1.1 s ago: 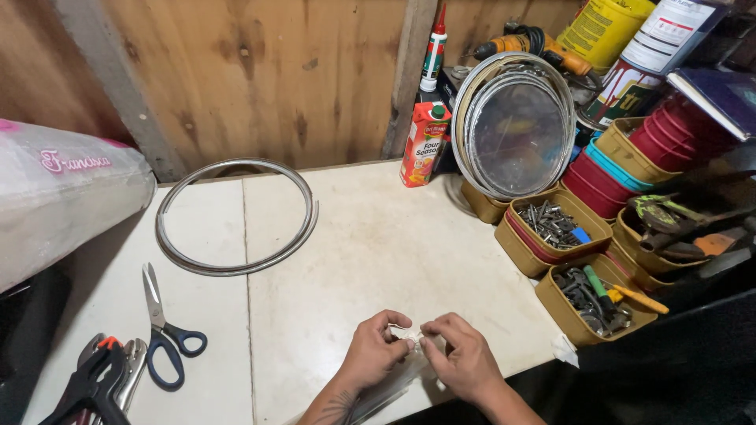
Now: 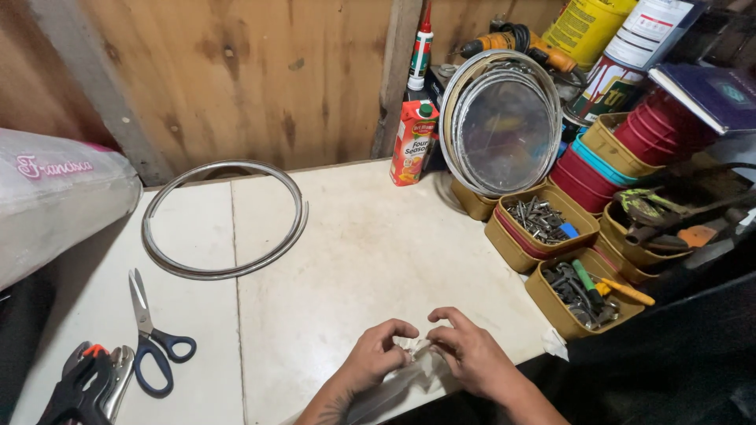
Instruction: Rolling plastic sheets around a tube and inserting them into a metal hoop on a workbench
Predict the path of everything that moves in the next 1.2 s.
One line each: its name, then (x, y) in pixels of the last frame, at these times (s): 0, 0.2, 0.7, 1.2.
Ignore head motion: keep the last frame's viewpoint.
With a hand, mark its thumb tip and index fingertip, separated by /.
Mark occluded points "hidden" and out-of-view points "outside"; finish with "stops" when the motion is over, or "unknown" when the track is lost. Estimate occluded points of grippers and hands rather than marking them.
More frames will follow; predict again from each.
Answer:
left hand: (406, 358)/(416, 335) (402, 360)/(417, 335) (413, 347)/(412, 356) (413, 348)/(411, 360)

